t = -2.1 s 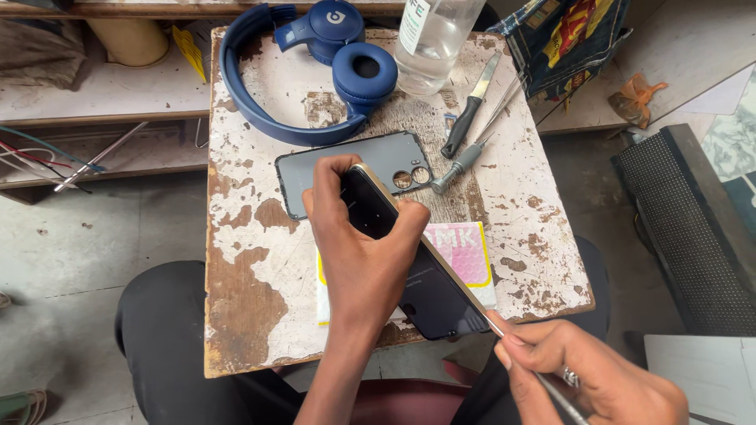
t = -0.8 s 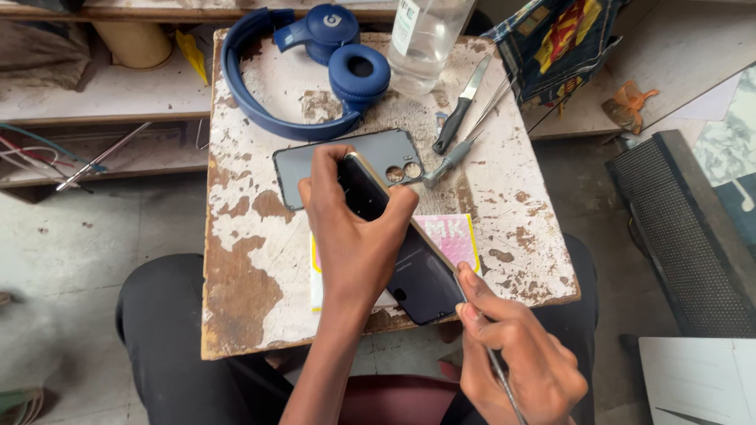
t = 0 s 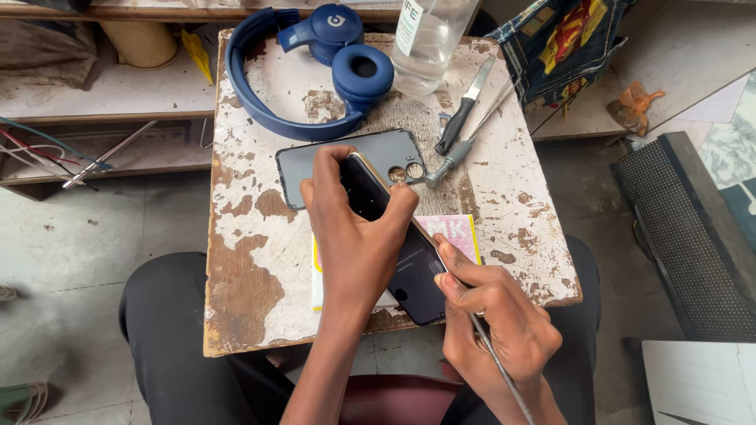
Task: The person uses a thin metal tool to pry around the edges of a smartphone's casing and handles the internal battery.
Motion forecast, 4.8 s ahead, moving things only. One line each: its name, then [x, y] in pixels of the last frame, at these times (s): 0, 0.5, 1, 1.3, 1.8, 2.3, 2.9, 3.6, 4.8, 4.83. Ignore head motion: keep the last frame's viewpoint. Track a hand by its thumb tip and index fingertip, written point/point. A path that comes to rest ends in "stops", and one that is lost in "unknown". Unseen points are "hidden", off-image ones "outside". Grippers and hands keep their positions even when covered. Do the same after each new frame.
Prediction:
black smartphone with gold frame: [403, 242] [406, 240] [402, 235] [408, 251] [406, 259] [421, 277] [422, 276] [427, 281] [401, 253] [401, 252]
thin metal pry tool: [490, 351] [491, 330] [504, 320] [520, 309] [500, 311] [519, 307] [520, 309] [572, 312] [513, 308] [514, 308]
left hand: [402, 188]/[360, 164] [403, 181]/[375, 145] [414, 200]/[397, 189] [427, 224]/[392, 191] [418, 214]/[398, 194] [446, 241]/[435, 220] [441, 238]/[430, 218] [444, 252]/[423, 213] [445, 242]/[411, 223] [443, 240]/[407, 221]
right hand: [440, 270]/[453, 294] [442, 255]/[454, 267] [451, 247]/[463, 258] [452, 237]/[462, 245] [450, 243]/[463, 248] [461, 222]/[479, 238] [462, 235]/[477, 229] [505, 254]/[518, 262] [470, 244]/[487, 276] [470, 244]/[489, 275]

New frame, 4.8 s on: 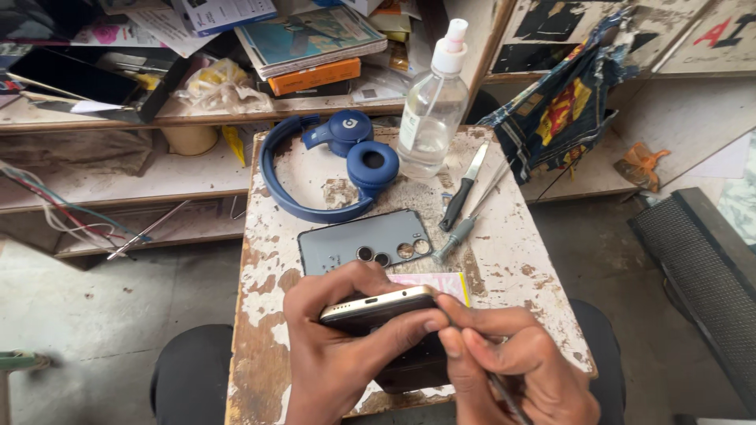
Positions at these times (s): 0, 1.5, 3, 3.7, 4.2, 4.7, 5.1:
black smartphone with gold frame: [397, 331] [328, 356] [366, 286] [377, 280] [398, 293] [420, 309] [423, 310]
thin metal pry tool: [496, 384] [520, 372] [484, 348] [493, 343] [505, 353] [522, 365] [523, 361]
left hand: [433, 320]/[402, 302] [337, 326]/[317, 317] [414, 285]/[366, 284] [441, 279]/[351, 219] [455, 301]/[380, 238] [493, 328]/[429, 266] [498, 326]/[431, 268]
right hand: [457, 322]/[473, 352] [487, 359]/[505, 374] [432, 288]/[460, 321] [450, 292]/[464, 309] [523, 358]/[521, 341] [457, 320]/[474, 338] [466, 321]/[483, 335]

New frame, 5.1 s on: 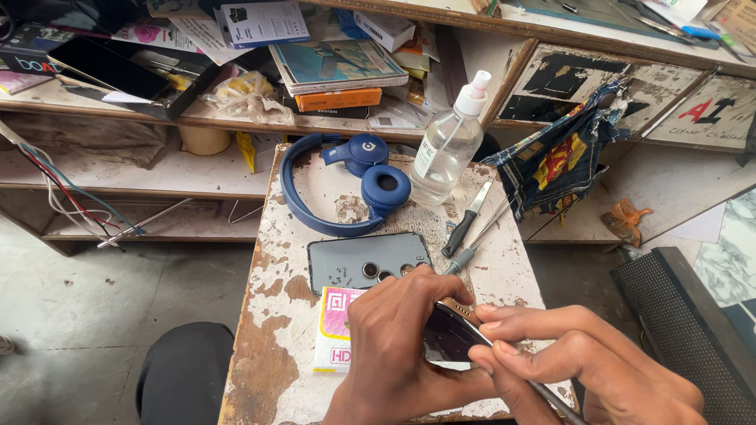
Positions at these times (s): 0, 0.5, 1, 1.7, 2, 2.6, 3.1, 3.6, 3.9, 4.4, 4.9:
black smartphone with gold frame: [446, 333] [446, 328] [447, 325] [456, 339] [467, 354] [481, 349] [461, 345] [434, 340] stops
thin metal pry tool: [540, 388] [526, 391] [604, 358] [551, 397] [600, 415] [612, 399] [677, 395] [632, 336] [607, 338] [629, 401] [600, 394]
left hand: [514, 355]/[460, 295] [491, 340]/[455, 289] [504, 351]/[425, 282] [522, 369]/[463, 300] [538, 401]/[481, 312] [543, 387]/[500, 302] [469, 381]/[470, 293] [444, 359]/[473, 318] [436, 380]/[459, 322] [440, 363]/[455, 331] [446, 356]/[458, 333]
right hand: [487, 347]/[504, 361] [464, 338]/[487, 353] [487, 317]/[507, 328] [501, 341]/[519, 358] [546, 353]/[581, 391] [545, 346]/[568, 365] [554, 346]/[576, 362] [537, 342]/[555, 340] [533, 336]/[538, 343] [556, 366]/[570, 378] [510, 364]/[540, 370]

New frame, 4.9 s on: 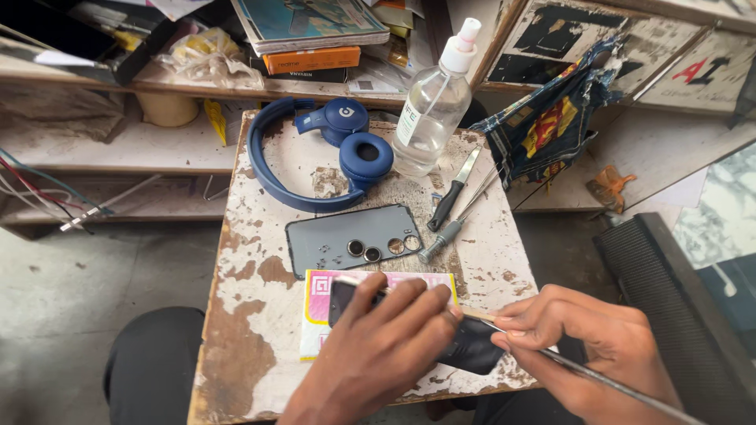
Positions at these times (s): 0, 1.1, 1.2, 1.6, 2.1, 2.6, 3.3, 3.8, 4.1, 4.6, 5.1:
black smartphone with gold frame: [419, 328] [407, 329] [404, 329] [406, 341] [412, 336] [411, 335] [407, 340] [404, 341] [408, 343] [393, 338] [396, 343]
thin metal pry tool: [597, 377] [542, 373] [541, 373] [520, 376] [550, 378] [553, 373] [519, 374] [528, 369] [528, 308] [465, 376] [539, 335]
left hand: [434, 341]/[447, 317] [399, 332]/[376, 280] [397, 333]/[374, 286] [399, 343]/[368, 305] [401, 340]/[371, 304] [400, 343]/[371, 306] [396, 348]/[367, 314] stops
right hand: [502, 347]/[534, 353] [479, 345]/[485, 329] [480, 347]/[484, 334] [456, 352]/[478, 354] [487, 353]/[508, 360] [471, 346]/[499, 355] [443, 347]/[469, 351] [431, 346]/[460, 350] [432, 328]/[453, 329] [417, 345]/[443, 350] [410, 336]/[430, 337]

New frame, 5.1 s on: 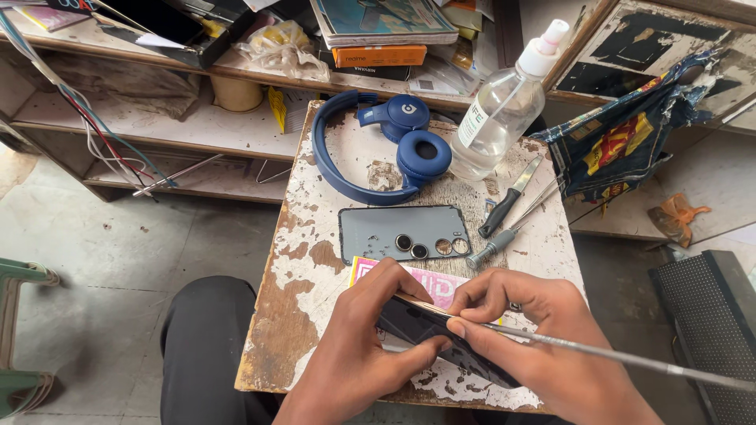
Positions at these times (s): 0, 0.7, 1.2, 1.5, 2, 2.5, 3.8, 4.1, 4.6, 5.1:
black smartphone with gold frame: [446, 338] [440, 342] [441, 336] [444, 338] [441, 337] [436, 337] [460, 345] [467, 344] [466, 344] [464, 354]
thin metal pry tool: [602, 352] [558, 380] [565, 374] [558, 375] [545, 375] [496, 378] [547, 267] [568, 285] [583, 274] [573, 275]
left hand: [442, 346]/[416, 307] [439, 348]/[415, 306] [443, 349]/[414, 302] [439, 349]/[415, 306] [439, 351]/[411, 300] [433, 346]/[403, 300] [443, 346]/[392, 280] [448, 347]/[397, 280] [449, 348]/[391, 273] [444, 359]/[396, 293]
right hand: [459, 333]/[479, 337] [465, 346]/[480, 340] [477, 330]/[515, 347] [473, 341]/[498, 349] [462, 340]/[489, 348] [441, 335]/[460, 344] [432, 299]/[448, 301] [442, 305]/[456, 310] [456, 305]/[477, 312] [446, 319]/[461, 324]

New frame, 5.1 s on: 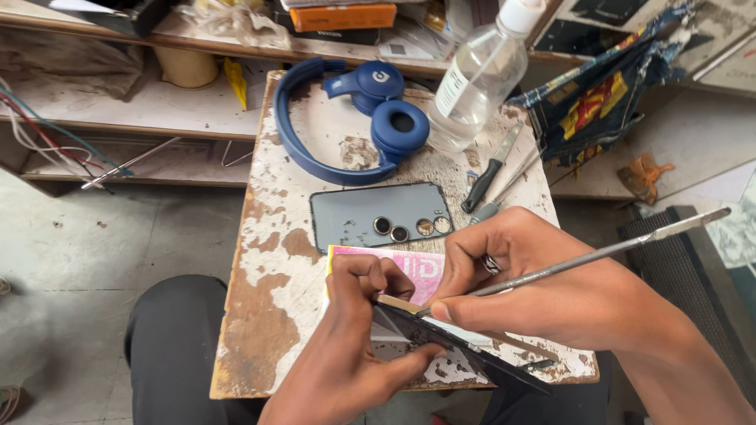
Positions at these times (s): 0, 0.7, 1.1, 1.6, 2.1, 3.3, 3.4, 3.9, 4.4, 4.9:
black smartphone with gold frame: [458, 347] [469, 341] [444, 343] [428, 338] [365, 258] [401, 311] [392, 316] [390, 339] [391, 302] [419, 313]
thin metal pry tool: [579, 260] [609, 316] [570, 362] [515, 378] [543, 352] [572, 371] [602, 373] [653, 352] [527, 382] [577, 378]
left hand: [437, 353]/[381, 286] [421, 341]/[375, 258] [433, 345]/[372, 262] [419, 342]/[382, 316] [431, 251]/[411, 237] [440, 281]/[413, 281] [433, 293]/[399, 291] [426, 315]/[386, 307] [444, 262]/[415, 276] [453, 281]/[414, 295]
right hand: [439, 316]/[456, 319] [516, 320]/[512, 320] [449, 330]/[458, 333] [425, 332]/[444, 336] [474, 270]/[491, 297] [474, 285]/[502, 319] [470, 290]/[505, 317] [478, 311]/[529, 331] [463, 275]/[480, 308] [479, 274]/[501, 308]

